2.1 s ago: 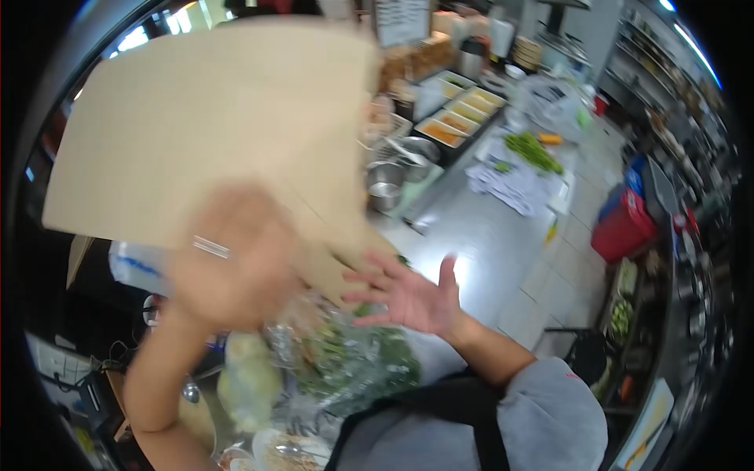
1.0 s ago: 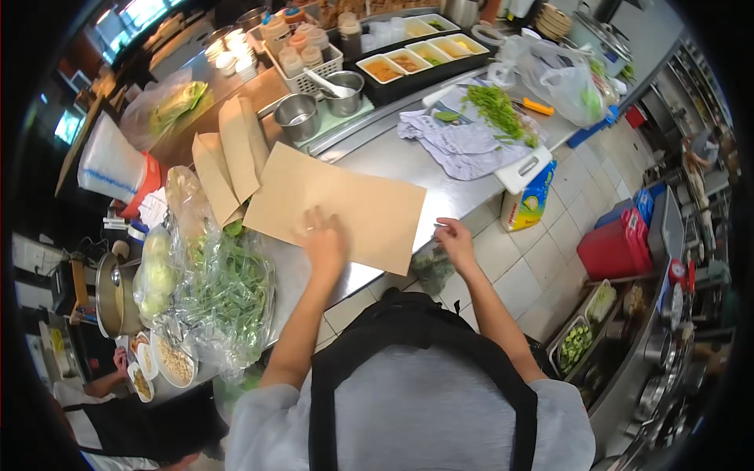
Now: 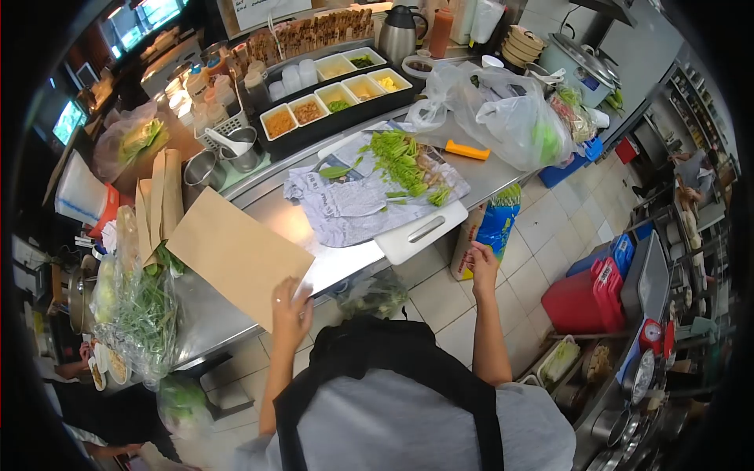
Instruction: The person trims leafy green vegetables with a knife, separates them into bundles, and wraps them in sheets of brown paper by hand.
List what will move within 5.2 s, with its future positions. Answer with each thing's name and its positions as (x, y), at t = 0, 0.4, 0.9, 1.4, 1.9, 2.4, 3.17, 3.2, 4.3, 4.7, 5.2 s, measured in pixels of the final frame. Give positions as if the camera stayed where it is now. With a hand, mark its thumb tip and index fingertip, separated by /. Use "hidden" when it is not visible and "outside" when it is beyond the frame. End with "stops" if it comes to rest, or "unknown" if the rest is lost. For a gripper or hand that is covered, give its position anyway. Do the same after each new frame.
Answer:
newspaper-wrapped bundle of leafy greens: hidden hidden hidden (512, 86) (512, 86) (508, 80) (513, 90) (514, 88) (530, 52) (506, 44) (486, 46)
large clear plastic produce bag: (501, 112) (501, 112) (501, 112) (502, 108) (504, 120) (496, 103) (500, 113) (501, 112) (540, 91) (545, 84) (531, 111)
left hand: (309, 303)/(306, 287) (309, 310)/(311, 301) (273, 291)/(273, 284) (440, 146)/(449, 135) (486, 95)/(488, 90) (484, 63)/(482, 38) (493, 94)/(487, 84) (494, 90)/(486, 79) (524, 101)/(515, 101) (500, 84)/(496, 83) (486, 66)/(479, 67)
right hand: (472, 248)/(471, 242) (463, 236)/(462, 230) (474, 234)/(473, 229) (496, 94)/(496, 87) (513, 89)/(516, 83) (510, 89)/(512, 83) (504, 89)/(508, 82) (505, 89)/(509, 82) (536, 70)/(538, 58) (513, 64)/(514, 39) (524, 162)/(530, 145)

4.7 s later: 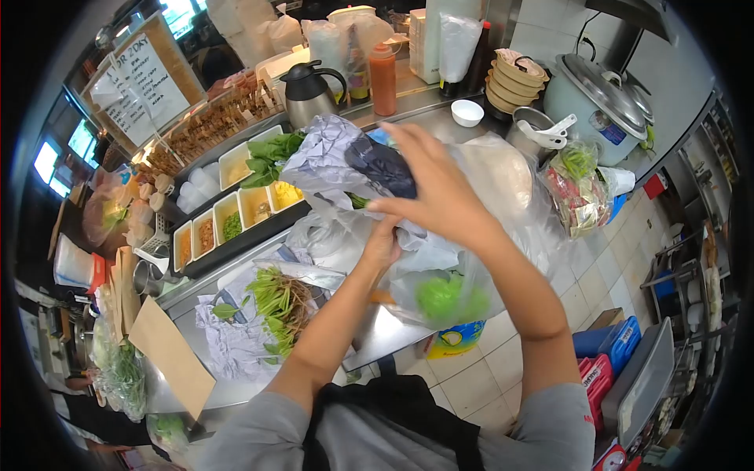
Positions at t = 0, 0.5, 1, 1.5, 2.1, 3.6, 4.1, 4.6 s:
newspaper-wrapped bundle of leafy greens: (359, 171) (340, 166) (295, 156) (245, 179) (149, 298) (203, 342) (193, 347) (201, 343)
large clear plastic produce bag: (459, 247) (469, 246) (458, 220) (459, 221) (444, 217) stops
left hand: (406, 209)/(411, 196) (368, 188)/(377, 175) (306, 172)/(311, 146) (213, 191)/(227, 156) (109, 346)/(112, 301) (203, 354)/(175, 321) (201, 359)/(185, 328) (197, 343)/(192, 333)
right hand: (385, 211)/(401, 137) (436, 331)/(449, 309) (466, 260)/(469, 249) (482, 251)/(497, 233) (389, 339)/(387, 330) (248, 379)/(247, 369) (212, 356)/(223, 352) (340, 306)/(348, 290)

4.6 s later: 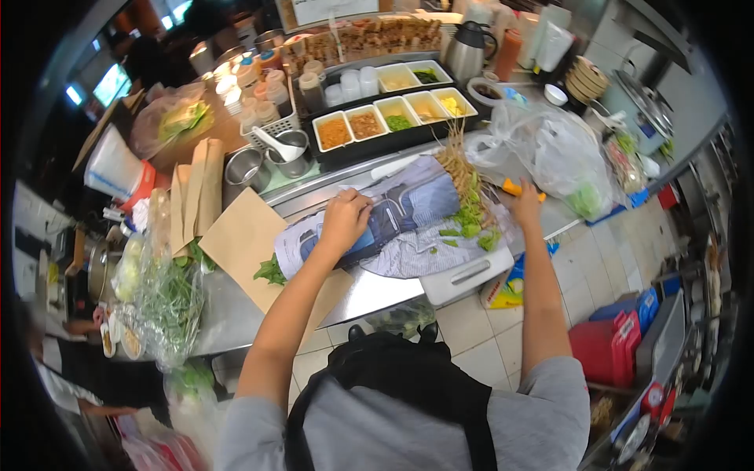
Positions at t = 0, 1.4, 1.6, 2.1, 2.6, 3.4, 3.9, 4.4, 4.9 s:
newspaper-wrapped bundle of leafy greens: (375, 218) (374, 223) (373, 224) (384, 219) (386, 219) (386, 219) (390, 217) (387, 216) (378, 217)
orange-handled knife: (504, 184) (523, 207) (483, 222) (510, 181) (537, 202) (541, 207) stops
left hand: (375, 215)/(370, 203) (388, 211)/(388, 212) (387, 216)/(390, 216) (410, 222)/(407, 216) (503, 195)/(504, 181) (489, 211)/(488, 207) (403, 210)/(394, 191) (402, 189)/(395, 175) (390, 169)/(387, 166)
right hand: (512, 195)/(520, 182) (564, 244)/(568, 225) (527, 247)/(526, 228) (539, 229)/(547, 213) (553, 235)/(560, 225) (511, 186)/(507, 180) (471, 177)/(467, 170) (484, 178)/(481, 172) (495, 182)/(491, 175)

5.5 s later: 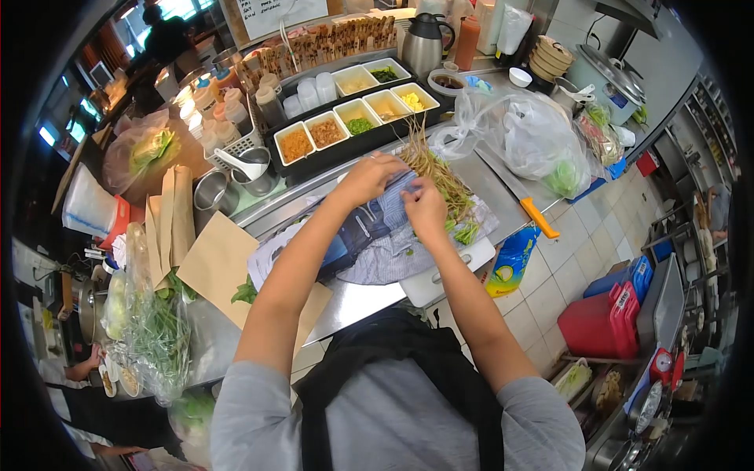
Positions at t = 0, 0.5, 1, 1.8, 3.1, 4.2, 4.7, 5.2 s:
orange-handled knife: (516, 191) (516, 191) (516, 191) (516, 191) (516, 191) (427, 207) (420, 221) (403, 200)
left hand: (391, 177)/(404, 168) (394, 186)/(396, 180) (371, 205)/(369, 191) (340, 204)/(337, 190) (315, 185)/(314, 173) (395, 233)/(369, 180) (388, 237)/(363, 178) (385, 234)/(366, 181)
right hand: (405, 191)/(415, 188) (408, 195)/(416, 181) (419, 244)/(414, 234) (381, 251)/(377, 243) (460, 239)/(456, 231) (461, 253)/(465, 244) (425, 249)/(434, 245) (420, 227)/(427, 223)

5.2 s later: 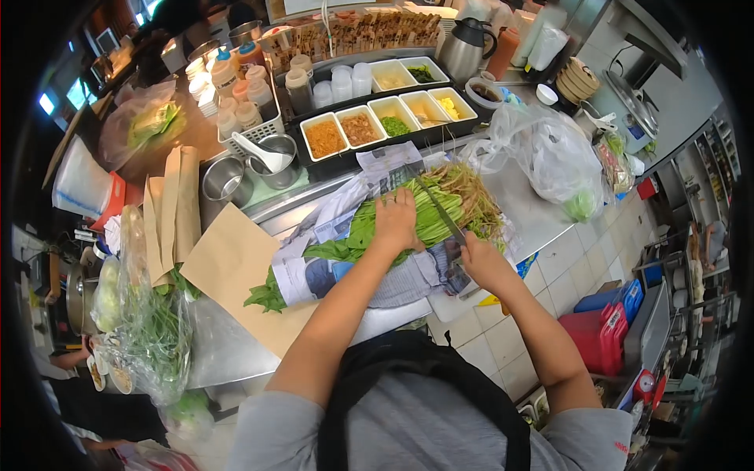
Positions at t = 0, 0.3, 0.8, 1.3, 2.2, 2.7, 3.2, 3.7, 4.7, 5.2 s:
orange-handled knife: (445, 217) (443, 215) (452, 226) (449, 223) (440, 225) (445, 226) (448, 228) (479, 235) (504, 201) (504, 201)
left hand: (420, 248)/(405, 190) (419, 249)/(404, 191) (419, 248)/(407, 193) (419, 250)/(407, 193) (418, 247)/(407, 192) (419, 245)/(407, 192) (414, 242)/(408, 190) (427, 237)/(406, 181) (484, 287)/(486, 275) (320, 365)/(310, 346)
right hand: (463, 248)/(469, 245) (461, 247)/(467, 244) (467, 254)/(472, 252) (464, 251)/(465, 250) (456, 255)/(456, 252) (466, 259)/(464, 258) (466, 266)/(467, 264) (503, 271)/(503, 270) (496, 299)/(480, 270) (496, 305)/(483, 294)

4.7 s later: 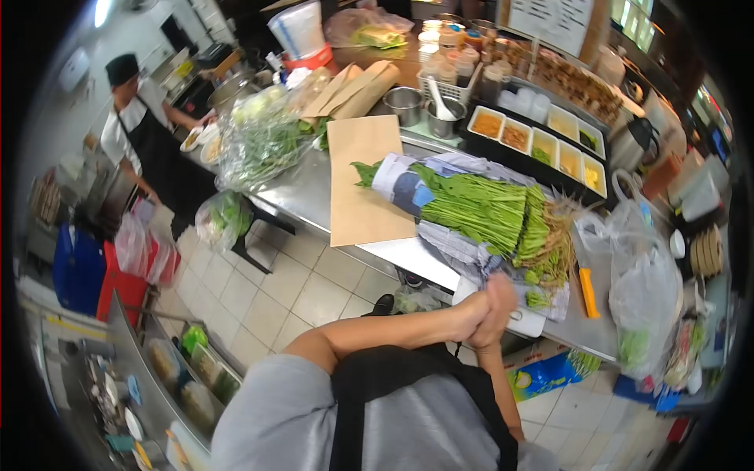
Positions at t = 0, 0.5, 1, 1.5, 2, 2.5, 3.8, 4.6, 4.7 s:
brown paper sheet: (365, 183) (365, 183) (194, 235) (166, 195) (298, 212) (348, 223) (347, 233) stops
left hand: (505, 283)/(515, 286) (349, 248)/(359, 225) (157, 215)/(165, 210) (161, 166)/(160, 166) (255, 146)/(275, 148) (291, 200)/(300, 182) (306, 182)/(308, 180) (306, 191)/(307, 187) (308, 189)/(310, 185)
right hand: (506, 295)/(513, 267) (502, 318)/(501, 306) (315, 156)/(321, 150) (230, 213)/(246, 187) (332, 233)/(346, 230) (319, 198)/(325, 186) (316, 186)/(331, 185) (326, 190)/(332, 186) (327, 189)/(334, 184)

